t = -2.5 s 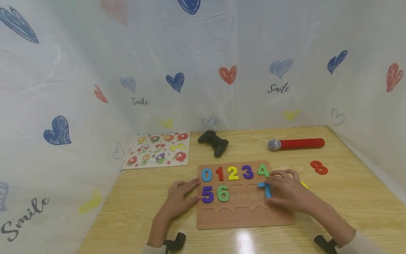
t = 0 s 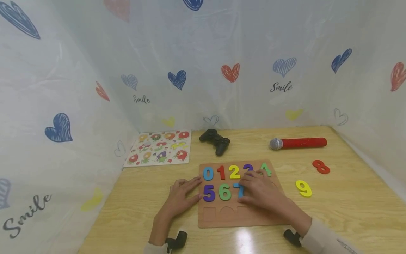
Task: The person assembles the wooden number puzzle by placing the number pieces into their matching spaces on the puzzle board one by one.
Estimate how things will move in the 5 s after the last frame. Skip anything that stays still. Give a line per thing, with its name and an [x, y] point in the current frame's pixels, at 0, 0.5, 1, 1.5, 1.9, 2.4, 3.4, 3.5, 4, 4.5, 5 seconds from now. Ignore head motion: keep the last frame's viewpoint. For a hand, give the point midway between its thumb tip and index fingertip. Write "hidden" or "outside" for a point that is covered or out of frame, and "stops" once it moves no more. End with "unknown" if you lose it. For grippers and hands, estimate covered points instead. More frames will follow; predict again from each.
right hand: [237, 195] [245, 192] [266, 189] [282, 185] [294, 182] [305, 178] [317, 171] [318, 171] [320, 170] [321, 172] [316, 177]

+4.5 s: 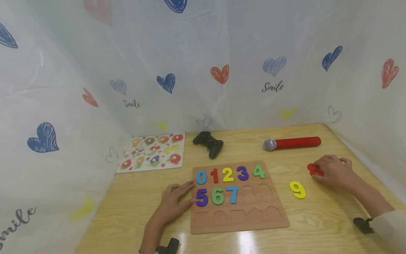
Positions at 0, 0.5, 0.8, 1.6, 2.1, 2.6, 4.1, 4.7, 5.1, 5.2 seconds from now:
red number 8 piece: [315, 169] [311, 173] [306, 177] [295, 183] [287, 185] [278, 188] [253, 192] [248, 193] stops
right hand: [315, 173] [310, 177] [305, 181] [294, 187] [286, 189] [276, 194] [250, 197] [246, 199] [250, 198] [253, 198]

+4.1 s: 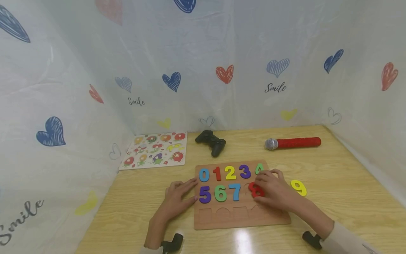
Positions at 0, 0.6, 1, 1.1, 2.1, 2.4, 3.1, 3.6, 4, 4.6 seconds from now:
yellow number 9 piece: [299, 188] [299, 188] [299, 188] [299, 188] [299, 188] [299, 188] [297, 187] [288, 187] [283, 187] [275, 188]
right hand: [253, 194] [249, 197] [253, 196] [256, 195] [289, 190] [294, 191] [294, 192] [286, 192] [281, 192] [272, 195]

